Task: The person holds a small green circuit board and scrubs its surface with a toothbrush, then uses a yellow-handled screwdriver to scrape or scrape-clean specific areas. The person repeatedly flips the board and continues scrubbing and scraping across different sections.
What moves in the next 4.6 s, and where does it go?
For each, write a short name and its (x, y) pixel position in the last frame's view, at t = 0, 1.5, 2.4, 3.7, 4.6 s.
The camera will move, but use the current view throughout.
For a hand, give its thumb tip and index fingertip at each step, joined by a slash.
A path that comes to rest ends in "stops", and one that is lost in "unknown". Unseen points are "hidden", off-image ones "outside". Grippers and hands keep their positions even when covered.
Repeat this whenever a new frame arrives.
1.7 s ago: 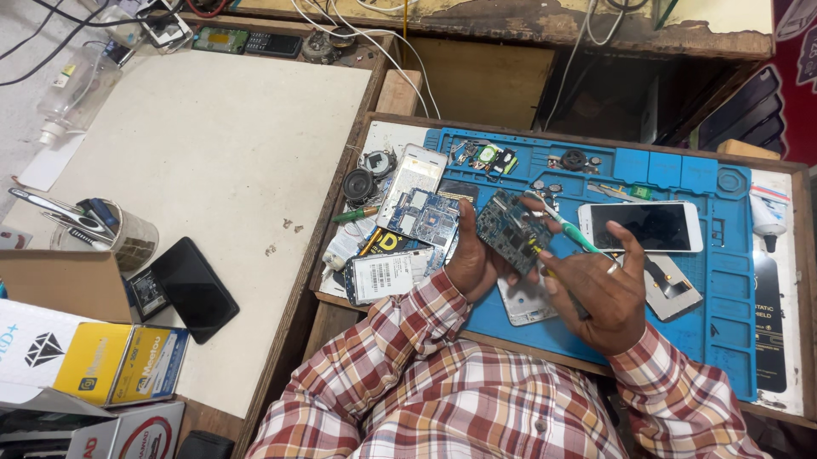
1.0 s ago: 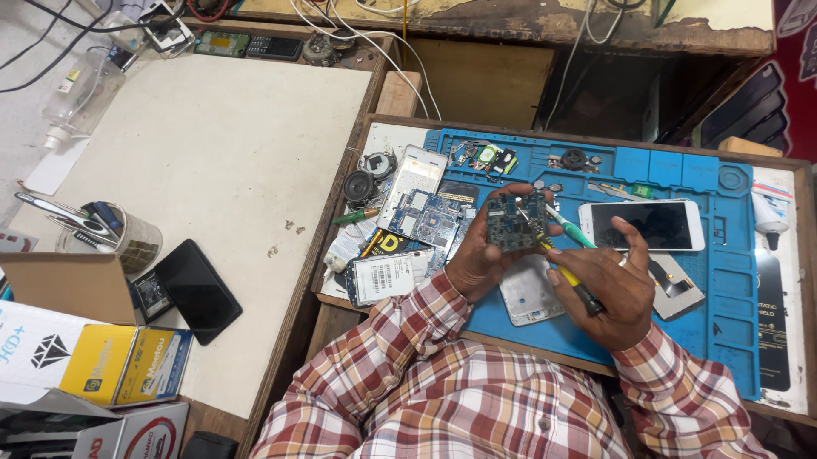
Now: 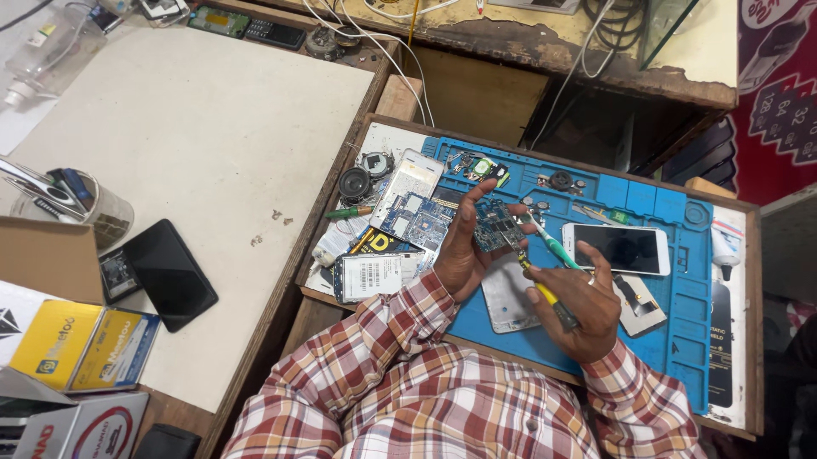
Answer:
small green circuit board: (497, 226) (489, 226) (497, 235) (497, 232) (509, 246)
left hand: (463, 209)/(492, 184) (437, 194)/(513, 185) (445, 202)/(525, 194) (451, 197)/(526, 194) (475, 205)/(544, 207)
right hand: (532, 288)/(533, 273) (537, 284)/(533, 267) (531, 286)/(525, 267) (522, 298)/(520, 290) (532, 293)/(529, 280)

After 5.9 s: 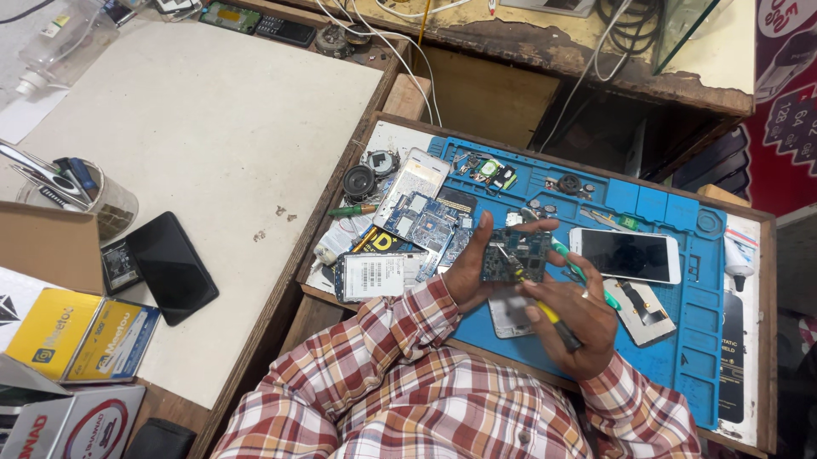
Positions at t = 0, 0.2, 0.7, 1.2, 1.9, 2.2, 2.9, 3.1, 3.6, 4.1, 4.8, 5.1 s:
small green circuit board: (516, 255) (507, 246) (509, 250) (512, 250) (501, 237) (502, 241) (491, 228) (491, 228) (486, 227) (490, 229) (500, 239) (494, 233)
yellow-handled screwdriver: (539, 302) (532, 313) (538, 316) (538, 304) (530, 303) (538, 300) (550, 301) (565, 290) stops
left hand: (477, 210)/(551, 221) (469, 202)/(543, 211) (474, 208)/(543, 215) (478, 207)/(547, 214) (453, 197)/(534, 202) (456, 198)/(534, 203) (438, 196)/(517, 187) (434, 196)/(517, 187) (428, 196)/(511, 181) (433, 196)/(514, 186) (447, 199)/(531, 199) (445, 198)/(523, 191)
right hand: (531, 304)/(527, 288) (527, 312)/(519, 304) (523, 313)/(518, 300) (527, 305)/(525, 288) (522, 305)/(517, 294) (528, 300)/(525, 284) (545, 297)/(533, 288) (561, 286)/(550, 278) (553, 286)/(548, 273) stops

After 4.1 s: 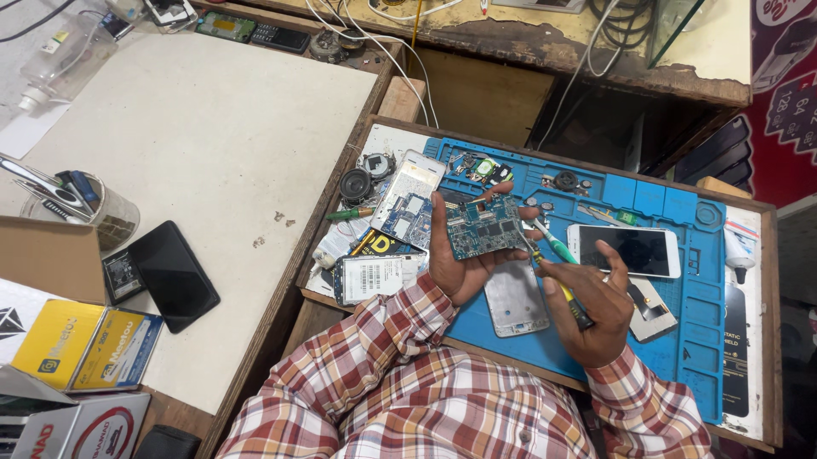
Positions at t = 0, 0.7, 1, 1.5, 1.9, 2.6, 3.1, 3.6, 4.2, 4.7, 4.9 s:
small green circuit board: (485, 227) (495, 237) (489, 231) (485, 225) (494, 228) (496, 235) (491, 235) (511, 255) stops
yellow-handled screwdriver: (557, 282) (562, 283) (560, 283) (551, 295) (531, 300) (534, 300) (548, 286) (546, 296) (540, 296) (540, 299) (536, 302)
left hand: (427, 196)/(508, 183) (440, 199)/(525, 196) (438, 197)/(516, 188) (438, 198)/(502, 181) (457, 214)/(507, 185) (463, 209)/(516, 194) (437, 205)/(521, 198) (483, 226)/(546, 224) stops
right hand: (549, 281)/(544, 268) (550, 284)/(551, 266) (551, 282)/(546, 269) (546, 291)/(536, 284) (523, 306)/(518, 291) (527, 302)/(520, 290) (543, 287)/(537, 277) (538, 298)/(534, 283) (532, 300)/(527, 285) (534, 303)/(529, 289) (530, 305)/(525, 292)

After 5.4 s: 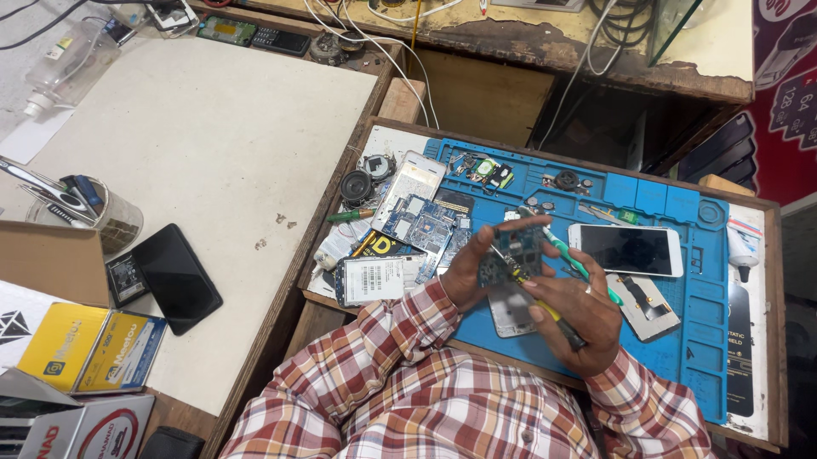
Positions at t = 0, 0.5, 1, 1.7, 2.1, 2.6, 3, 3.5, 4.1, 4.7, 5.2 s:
small green circuit board: (511, 255) (504, 245) (498, 240) (481, 228) (484, 228) (483, 227) (481, 228) (499, 245) (488, 230) (491, 230) (510, 251)
yellow-handled screwdriver: (539, 300) (534, 302) (533, 306) (567, 282) (561, 288) (568, 283) (585, 270) (573, 277) (544, 300) (534, 310) (551, 291)
left hand: (478, 225)/(546, 217) (462, 212)/(534, 205) (450, 208)/(527, 200) (420, 199)/(513, 193) (424, 199)/(516, 195) (421, 197)/(513, 193) (421, 198)/(513, 194) (452, 216)/(534, 209) (440, 211)/(512, 194) (449, 220)/(508, 190) (484, 253)/(533, 210)
right hand: (532, 305)/(530, 290) (527, 308)/(523, 292) (525, 309)/(521, 293) (564, 278)/(554, 269) (557, 285)/(549, 274) (567, 278)/(559, 270) (587, 265)/(575, 263) (565, 280)/(565, 263) (536, 300)/(532, 291) (526, 311)/(522, 298) (542, 299)/(542, 276)

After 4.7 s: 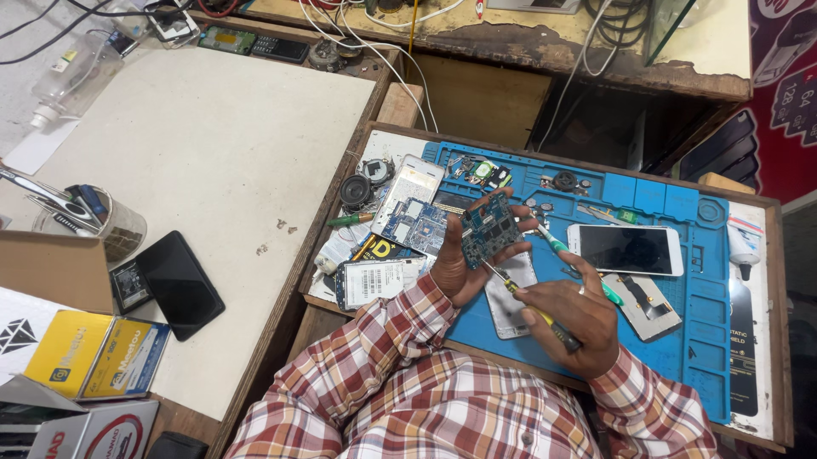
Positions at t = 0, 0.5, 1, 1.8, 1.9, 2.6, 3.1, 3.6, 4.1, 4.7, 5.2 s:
small green circuit board: (490, 229) (508, 250) (510, 252) (497, 240) (497, 244) (493, 242) (497, 244) (488, 228) (503, 233) (503, 229) (500, 224)
yellow-handled screwdriver: (534, 309) (551, 290) (545, 296) (562, 281) (563, 283) (557, 288) (566, 279) (556, 291) (553, 293) stops
left hand: (448, 220)/(507, 190) (482, 253)/(532, 209) (478, 244)/(534, 214) (439, 209)/(533, 214) (438, 209)/(533, 216) (433, 211)/(531, 209) (437, 213)/(535, 211) (434, 223)/(506, 183) (482, 251)/(503, 179) (498, 257)/(496, 176) (494, 250)/(490, 176)
right hand: (527, 310)/(521, 297) (542, 297)/(542, 274) (537, 304)/(536, 283) (553, 285)/(555, 265) (551, 285)/(554, 264) (553, 289)/(548, 273) (559, 282)/(557, 264) (549, 289)/(540, 278) (547, 296)/(542, 279) stops

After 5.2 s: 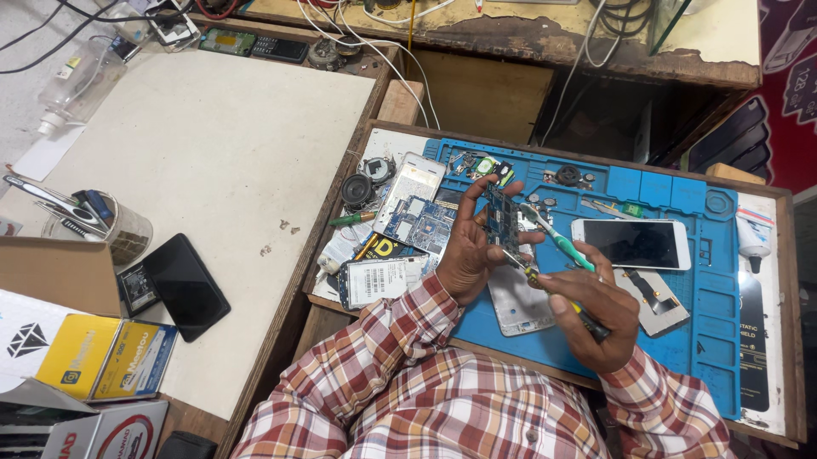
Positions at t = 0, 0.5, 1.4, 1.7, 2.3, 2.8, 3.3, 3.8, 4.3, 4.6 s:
small green circuit board: (502, 222) (496, 221) (507, 228) (497, 221) (506, 237) (504, 237) (493, 234) (474, 226) (482, 227) (485, 225)
yellow-handled screwdriver: (558, 296) (553, 303) (558, 290) (558, 293) (555, 293) (588, 269) (585, 279) (558, 277) stops
left hand: (496, 249)/(491, 174) (491, 242)/(486, 172) (508, 262)/(503, 179) (483, 235)/(491, 174) (461, 219)/(534, 197) (445, 202)/(537, 202) (431, 201)/(524, 199) (409, 211)/(497, 188) (423, 212)/(501, 187) (430, 212)/(502, 190)
right hand: (557, 295)/(546, 282) (555, 300)/(540, 292) (555, 293)/(548, 276) (559, 295)/(546, 279) (555, 296)/(545, 282) (580, 267)/(578, 251) (576, 286)/(573, 271) (552, 334)/(562, 267) (587, 264)/(598, 265) (571, 273)/(580, 263)

